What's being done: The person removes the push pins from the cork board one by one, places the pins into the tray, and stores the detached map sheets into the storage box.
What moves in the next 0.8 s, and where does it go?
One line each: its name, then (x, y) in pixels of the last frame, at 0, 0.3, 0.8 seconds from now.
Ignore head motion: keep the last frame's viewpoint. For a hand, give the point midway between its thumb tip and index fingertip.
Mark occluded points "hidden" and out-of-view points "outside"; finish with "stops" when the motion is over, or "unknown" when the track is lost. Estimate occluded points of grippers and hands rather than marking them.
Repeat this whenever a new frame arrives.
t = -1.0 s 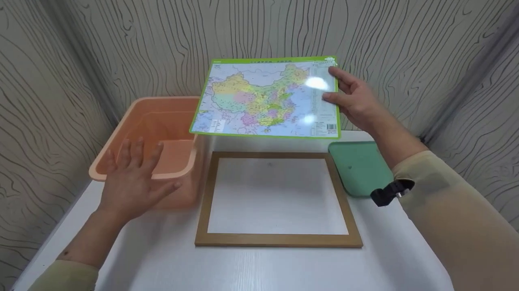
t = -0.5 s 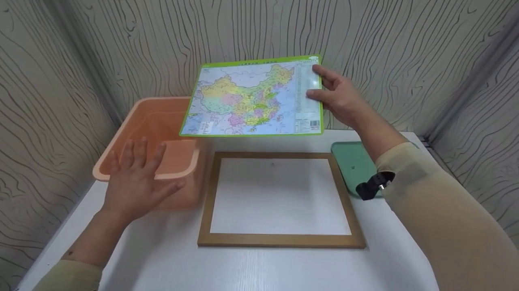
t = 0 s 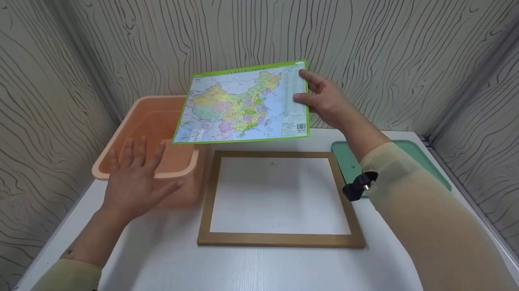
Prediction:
left hand: (180, 169) (187, 164) (196, 156)

